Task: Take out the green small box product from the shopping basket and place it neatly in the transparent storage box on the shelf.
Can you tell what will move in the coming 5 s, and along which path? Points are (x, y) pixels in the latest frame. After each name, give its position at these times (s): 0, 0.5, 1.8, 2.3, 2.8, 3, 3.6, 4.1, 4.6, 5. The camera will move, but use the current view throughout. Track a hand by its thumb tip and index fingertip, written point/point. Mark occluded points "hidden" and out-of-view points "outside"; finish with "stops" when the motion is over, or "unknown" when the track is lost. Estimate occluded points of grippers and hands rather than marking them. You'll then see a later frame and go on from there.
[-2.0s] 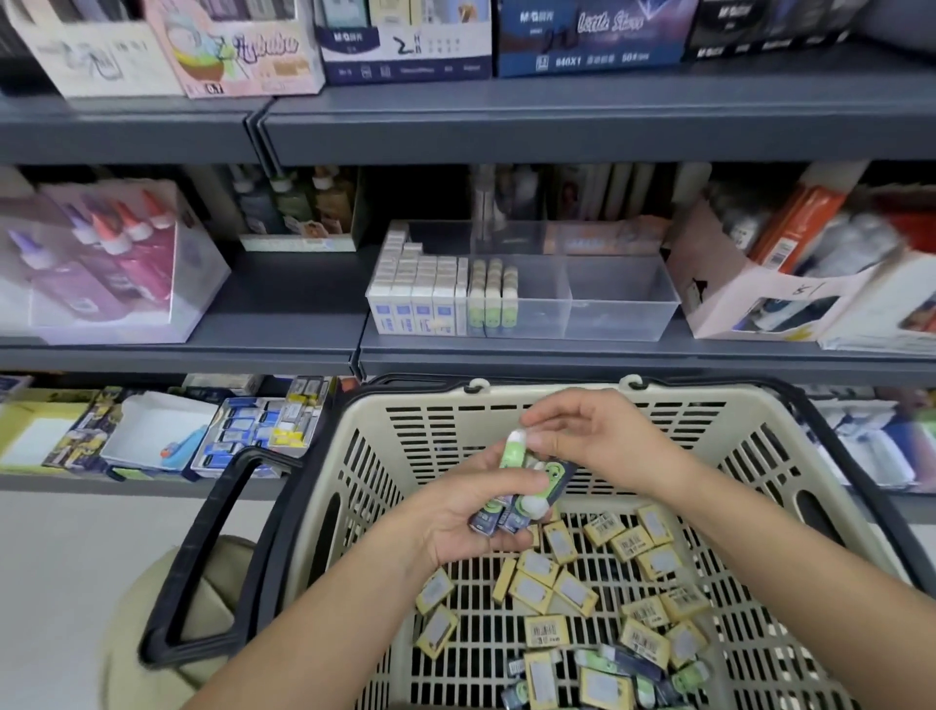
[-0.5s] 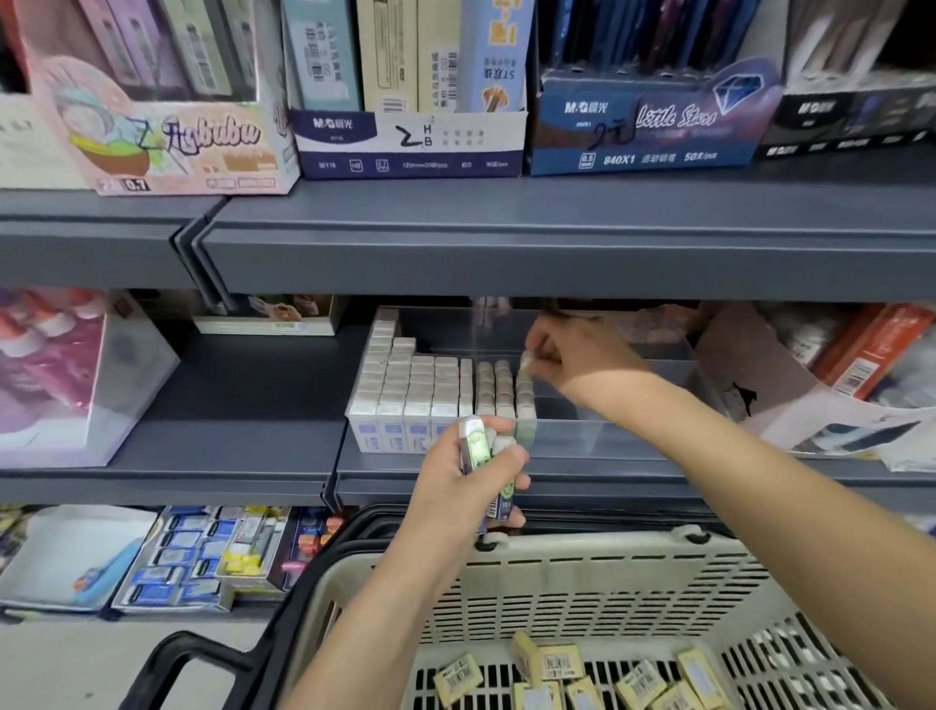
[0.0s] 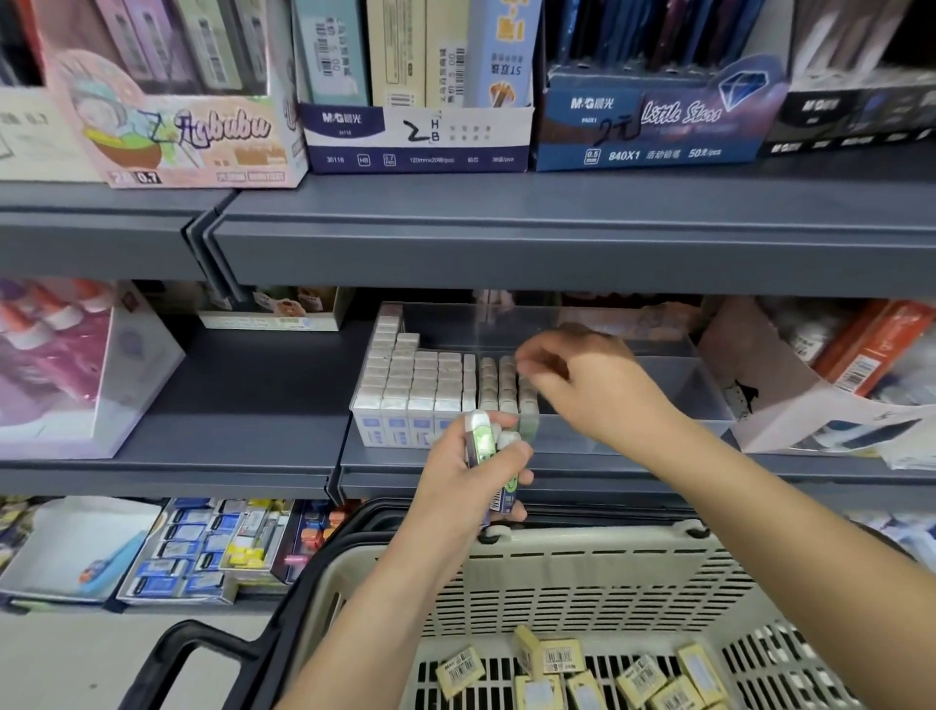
small green eraser box: (480, 441) (489, 446) hidden (547, 420) stops
small green eraser box: hidden hidden (513, 458) (561, 378) (547, 398) stops
small green eraser box: hidden hidden (491, 444) (478, 463) (491, 448) (505, 433) (558, 366) (552, 380) (548, 388) (548, 388)
small green eraser box: (502, 471) (506, 486) (478, 465) (457, 456) (470, 488) (471, 457) (485, 455) (487, 443) (504, 444) (535, 433)
left hand: (527, 445)/(518, 424) (548, 456)/(530, 430) (526, 450)/(518, 435) (485, 417)/(496, 418) (490, 437)/(498, 425) (511, 441)/(509, 419) (493, 436)/(506, 418) (487, 434)/(502, 396) (505, 440)/(510, 415) (513, 446)/(514, 422)
right hand: (515, 361)/(511, 360) (485, 416)/(481, 418) (512, 435)/(505, 428) (559, 365)/(577, 365) (553, 378)/(544, 382) (521, 393)/(520, 401) (556, 343)/(562, 346) (550, 356)/(554, 357) (555, 362)/(541, 354) (534, 411)/(530, 410)

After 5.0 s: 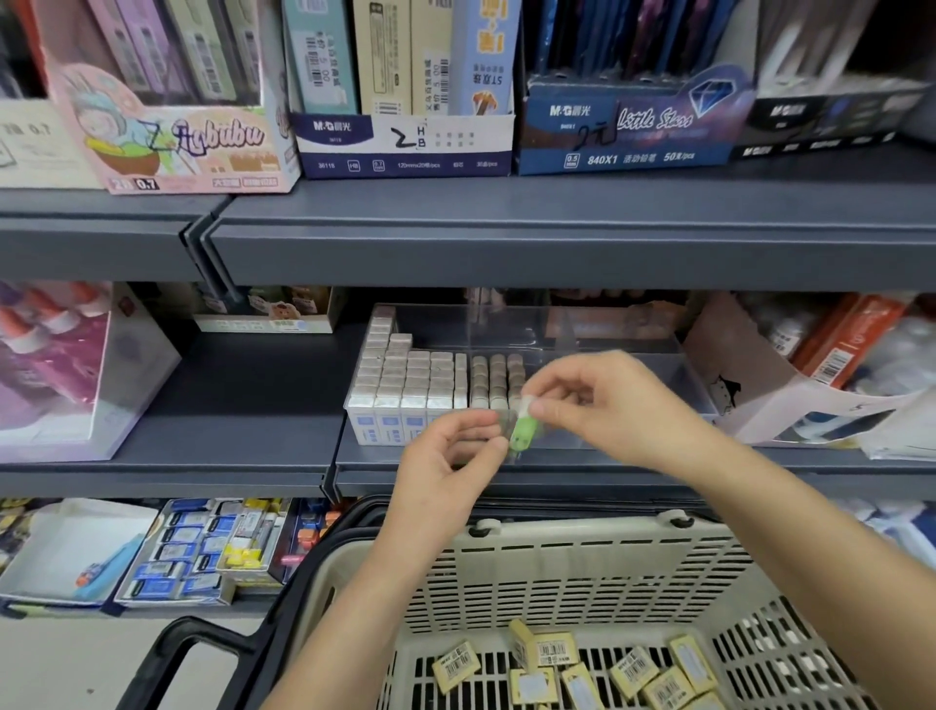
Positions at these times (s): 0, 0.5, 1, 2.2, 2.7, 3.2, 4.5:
small green eraser box: (524, 427) (539, 364) (535, 373) hidden hidden hidden hidden
left hand: (502, 441)/(504, 417) (444, 427)/(441, 400) (449, 431)/(454, 408) outside outside outside outside
right hand: (522, 406)/(518, 406) (540, 351)/(532, 350) (556, 355)/(539, 346) outside outside outside outside

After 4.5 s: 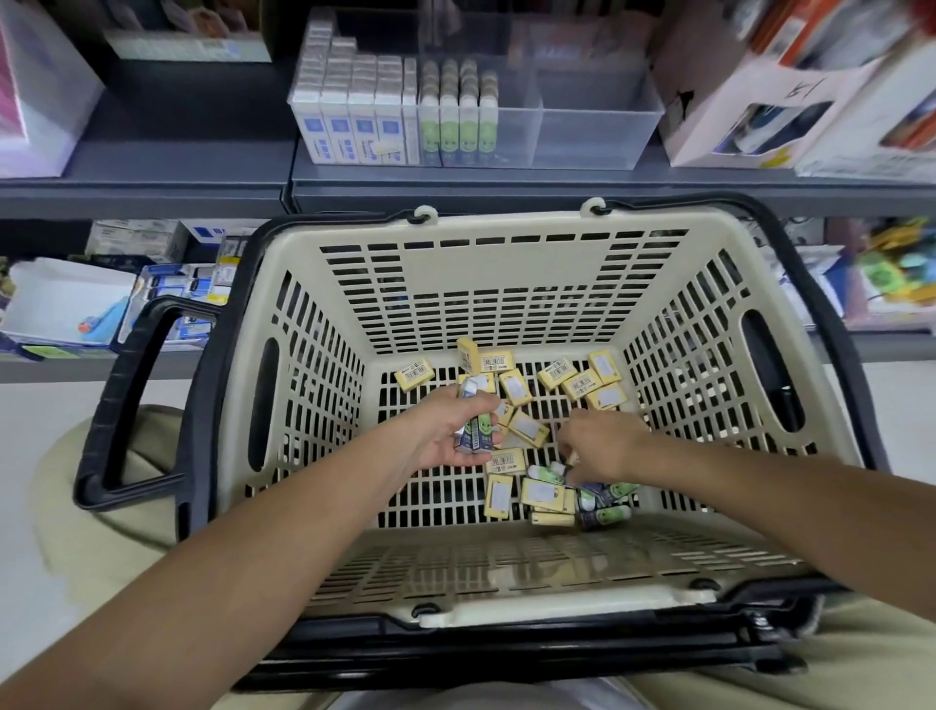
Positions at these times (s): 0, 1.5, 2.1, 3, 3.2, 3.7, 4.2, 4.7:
bunch of green eraser boxes: (475, 425) (498, 413) (489, 420) (475, 392) (486, 396) (426, 378) (448, 397) (479, 390)
left hand: (502, 402)/(494, 403) (526, 410)/(517, 384) (517, 413)/(509, 398) (499, 379)/(496, 376) (514, 374)/(506, 371) (455, 359)/(438, 353) (474, 382)/(479, 376) (512, 391)/(507, 380)
right hand: (567, 477)/(572, 462) (581, 434)/(579, 435) (593, 472)/(576, 460) (529, 396)/(539, 404) (507, 401)/(525, 406) (464, 442)/(502, 440) (493, 392)/(490, 386) (520, 375)/(519, 376)

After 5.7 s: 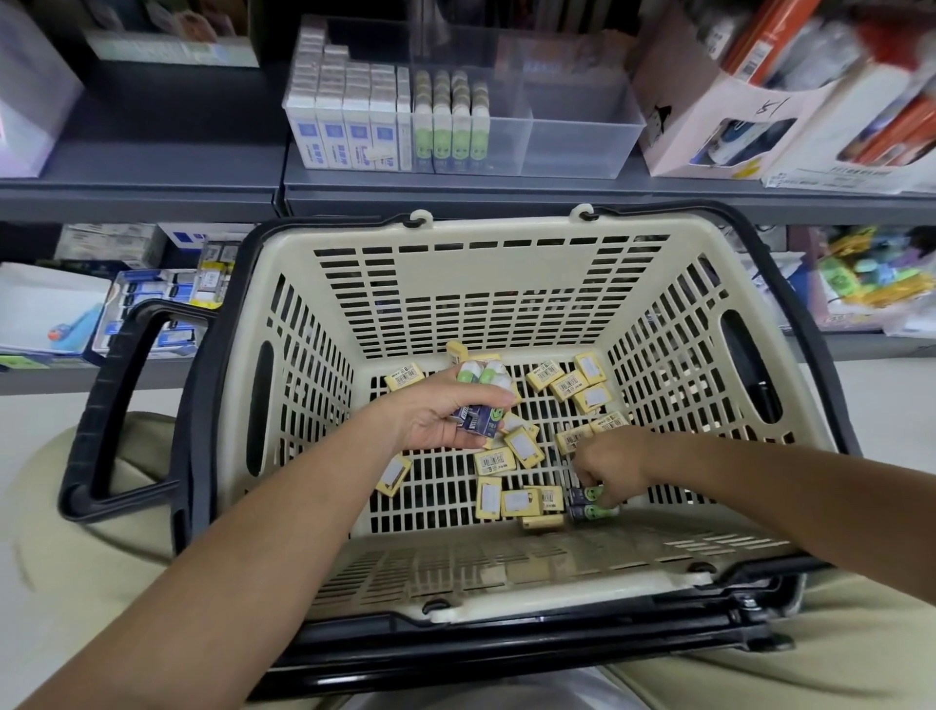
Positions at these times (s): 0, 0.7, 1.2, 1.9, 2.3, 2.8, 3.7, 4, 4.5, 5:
bunch of green eraser boxes: (481, 401) (479, 404) (502, 386) (501, 276) (456, 192) (410, 141) (412, 145) (416, 149) (409, 138) (416, 144)
small green eraser box: hidden hidden hidden (541, 277) (544, 162) (501, 46) hidden hidden hidden hidden
small green eraser box: hidden hidden hidden hidden (491, 199) (441, 143) (447, 145) (466, 145) (504, 102) (498, 121)
left hand: (515, 406)/(497, 385) (512, 414)/(496, 392) (527, 362)/(528, 384) (531, 278)/(535, 281) (492, 199)/(474, 159) (443, 146)/(427, 109) (449, 149)/(433, 115) (460, 152)/(442, 122) (448, 118)/(429, 112) (449, 143)/(432, 111)
right hand: (605, 505)/(592, 484) (594, 510)/(587, 502) (551, 363)/(505, 350) (548, 278)/(530, 253) (555, 178)/(547, 140) (515, 33)/(508, 30) (453, 65)/(456, 81) (464, 123)/(464, 114) (498, 87)/(515, 86) (486, 80)/(478, 87)

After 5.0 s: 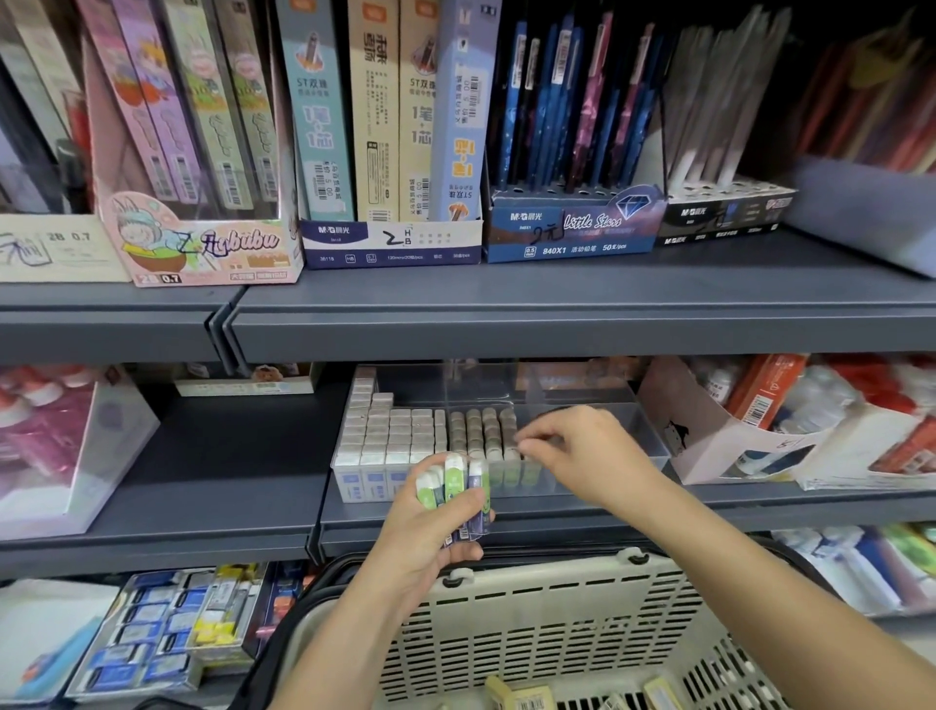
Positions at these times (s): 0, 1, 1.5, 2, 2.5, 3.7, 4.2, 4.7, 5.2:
bunch of green eraser boxes: (453, 495) (457, 500) (463, 501) (451, 491) (449, 491) (453, 490) (454, 491) (451, 493) (433, 489)
small green eraser box: (477, 490) (539, 431) (530, 446) (530, 446) (530, 446) (530, 446) (530, 446) hidden hidden
small green eraser box: hidden (480, 500) (489, 505) (527, 472) (530, 428) (528, 435) (528, 435) hidden hidden
small green eraser box: hidden hidden hidden (464, 476) (465, 480) (542, 403) (527, 415) (527, 422) (527, 432)
small green eraser box: hidden hidden hidden hidden hidden (474, 481) (474, 485) (480, 482) (541, 415)
left hand: (485, 494)/(468, 461) (487, 504)/(482, 481) (491, 500)/(483, 476) (491, 492)/(486, 470) (474, 482)/(469, 463) (477, 481)/(482, 470) (477, 479)/(483, 470) (479, 487)/(486, 471) (469, 470)/(472, 487)
right hand: (518, 438)/(509, 437) (538, 415)/(532, 411) (532, 423)/(519, 422) (530, 451)/(534, 453) (531, 414)/(526, 412) (553, 388)/(545, 386) (531, 392)/(523, 392) (510, 417)/(507, 414) (548, 393)/(544, 394)

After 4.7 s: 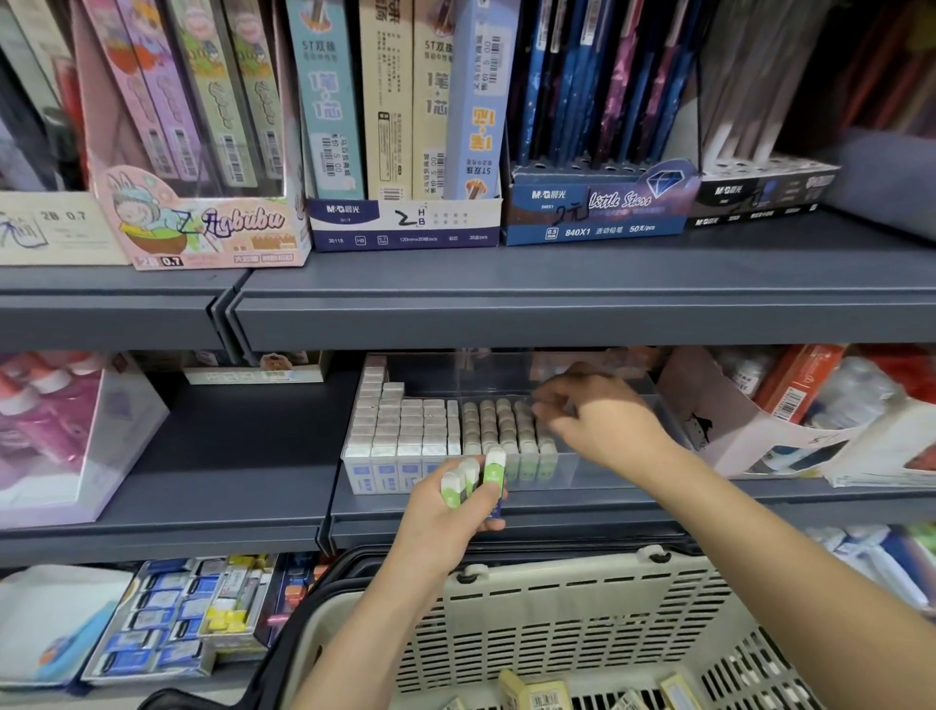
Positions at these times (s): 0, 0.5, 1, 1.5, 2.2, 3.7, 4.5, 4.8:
bunch of green eraser boxes: (465, 486) (446, 483) (461, 481) (467, 483) (472, 488) hidden hidden hidden
small green eraser box: (494, 476) (559, 407) (543, 386) (546, 393) (542, 409) hidden hidden hidden
small green eraser box: hidden hidden hidden (479, 474) (490, 480) (565, 457) stops
small green eraser box: hidden hidden hidden (457, 490) (461, 493) (495, 489) (581, 403) (573, 411)
left hand: (494, 481)/(501, 464) (483, 464)/(487, 481) (489, 480)/(486, 478) (497, 471)/(501, 471) (501, 481)/(503, 481) (498, 492)/(506, 466) (506, 519)/(515, 492) (511, 520)/(519, 500)
right hand: (526, 408)/(522, 405) (567, 384)/(562, 385) (550, 363)/(550, 362) (553, 367)/(549, 367) (550, 391)/(543, 393) (546, 439)/(560, 438) (594, 384)/(584, 383) (582, 392)/(571, 387)

